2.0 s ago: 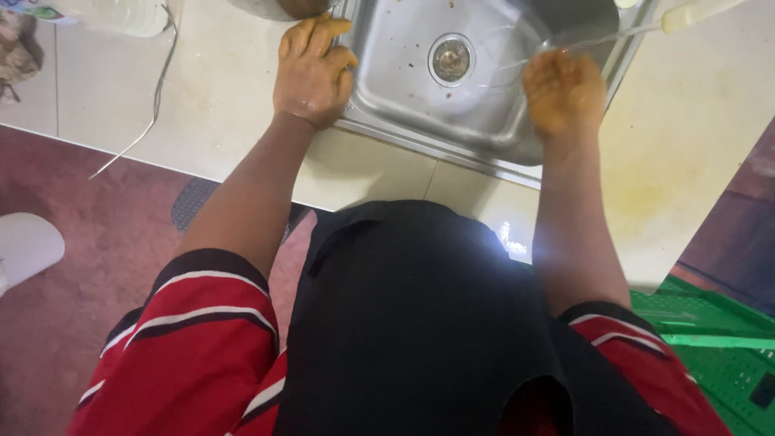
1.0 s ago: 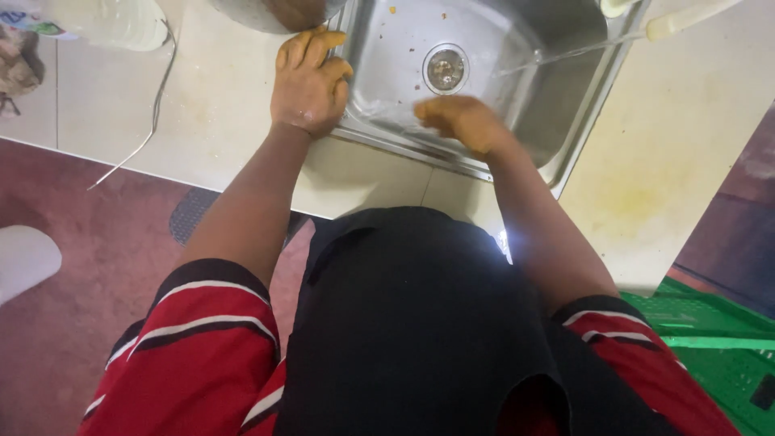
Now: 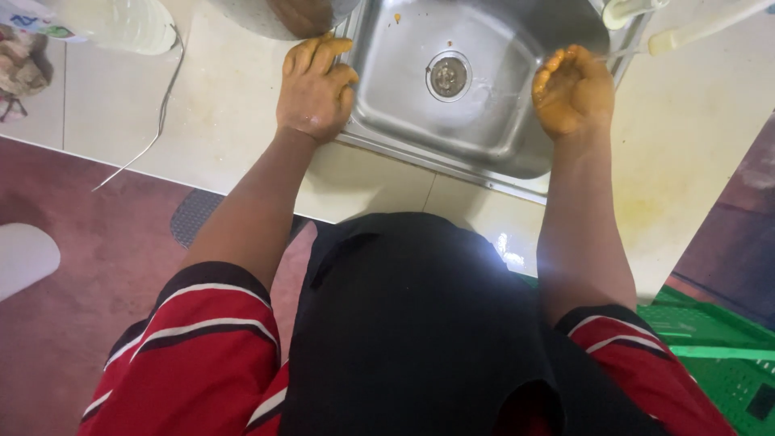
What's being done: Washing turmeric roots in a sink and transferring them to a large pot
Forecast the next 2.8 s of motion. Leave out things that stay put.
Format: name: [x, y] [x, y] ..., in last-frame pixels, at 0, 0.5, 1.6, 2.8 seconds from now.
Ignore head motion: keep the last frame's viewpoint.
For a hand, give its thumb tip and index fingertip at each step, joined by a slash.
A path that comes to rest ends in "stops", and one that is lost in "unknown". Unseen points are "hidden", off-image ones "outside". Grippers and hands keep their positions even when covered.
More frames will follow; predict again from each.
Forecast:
clump of brown turmeric scraps: [448, 76] [448, 76] [448, 76] [463, 60]
left hand: [342, 88]/[348, 88] [348, 87]/[350, 84] [342, 91]/[345, 92] [358, 84]/[361, 82]
right hand: [570, 55]/[574, 53] outside [621, 34]/[631, 20] [458, 83]/[454, 65]

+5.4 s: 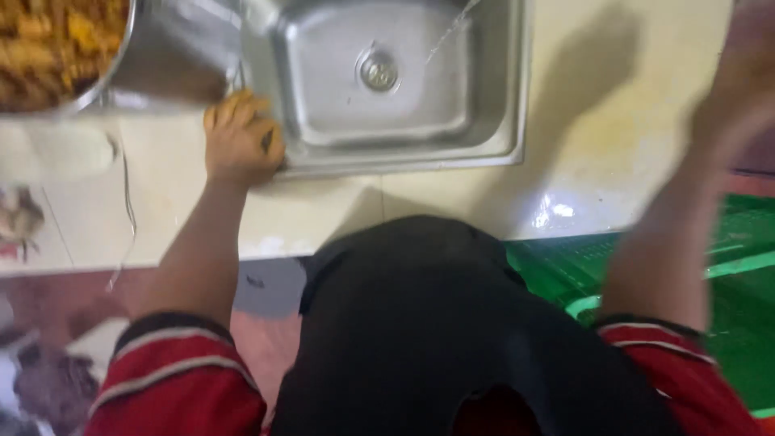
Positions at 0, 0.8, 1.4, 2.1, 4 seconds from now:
right hand: [716, 50]/[704, 35] [376, 88]/[381, 88] [387, 88]/[388, 90] [369, 63]/[358, 63] [645, 23]/[641, 6]

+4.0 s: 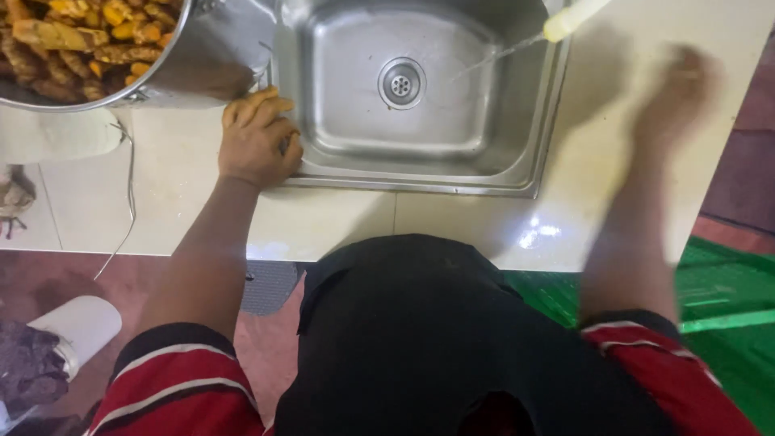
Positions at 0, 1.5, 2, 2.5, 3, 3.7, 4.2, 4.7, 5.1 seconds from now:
right hand: [676, 67]/[673, 50] [400, 107]/[400, 101] [771, 101]/outside [515, 75]/[518, 50] [480, 36]/[485, 42] outside/[492, 1] [482, 20]/[485, 26] [430, 23]/[420, 11] [515, 24]/[506, 20]

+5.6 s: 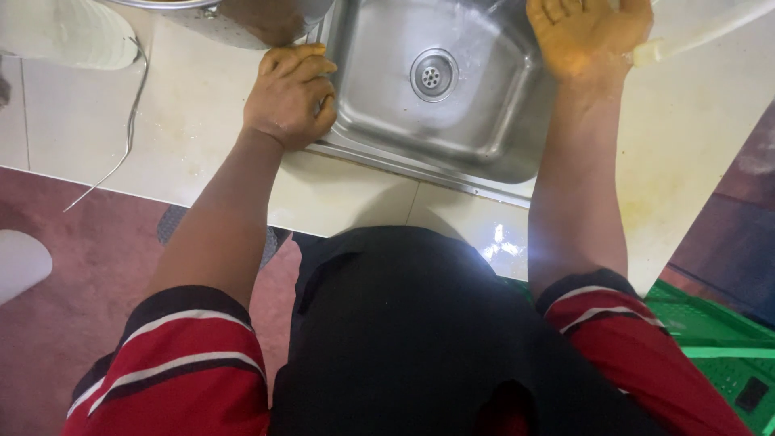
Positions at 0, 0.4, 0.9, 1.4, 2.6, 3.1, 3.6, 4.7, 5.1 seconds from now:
left hand: [330, 97]/[327, 99] [330, 98]/[327, 99] [333, 99]/[329, 101] [334, 97]/[331, 98] [330, 100]/[328, 97] [403, 174]/[385, 142] [554, 190]/[538, 172] unknown

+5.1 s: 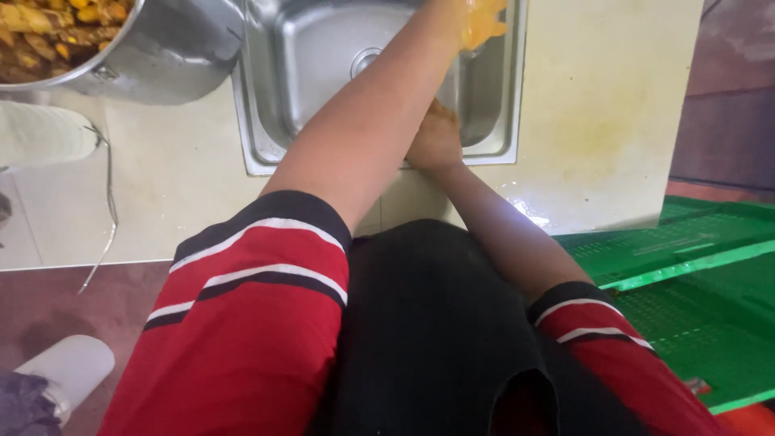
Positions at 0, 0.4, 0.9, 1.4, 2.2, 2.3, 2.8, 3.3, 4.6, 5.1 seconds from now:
thin bent metal wire: [111, 208] [111, 208] [111, 208] [103, 229] [378, 177] [389, 162] [410, 76] [404, 69] [392, 53] [400, 66]
right hand: [400, 124]/[411, 120] [401, 114]/[408, 108] [451, 2]/[448, 12] [436, 78]/[433, 39] [392, 173]/[391, 170] [424, 152]/[421, 145] [427, 76]/[430, 85] [420, 71]/[427, 82] [415, 52]/[421, 67] [416, 64]/[418, 73]

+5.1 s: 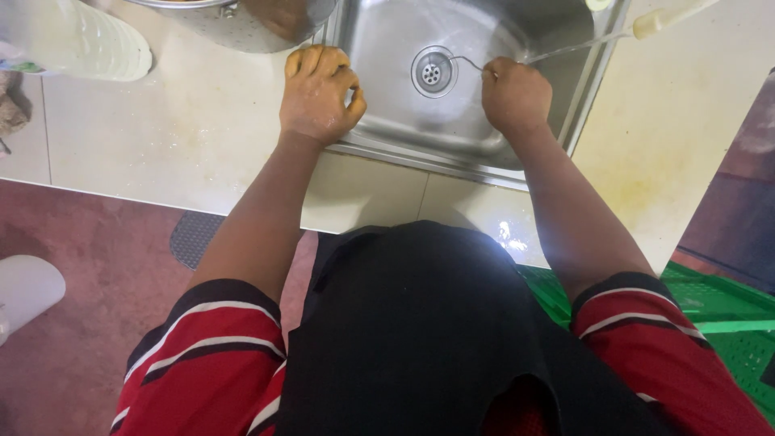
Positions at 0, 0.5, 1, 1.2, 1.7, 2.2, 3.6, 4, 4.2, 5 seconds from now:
thin bent metal wire: [480, 69] [490, 65] [491, 87] [489, 89] [488, 90] [485, 88] [445, 57] [457, 49] [453, 70] [462, 75]
right hand: [493, 71]/[488, 80] [507, 73]/[499, 78] [511, 101]/[505, 99] [508, 106]/[501, 102] [508, 108]/[503, 106] [505, 105]/[498, 102] [461, 68]/[462, 72] [477, 56]/[469, 59] [459, 68]/[461, 77] [483, 85]/[475, 85]

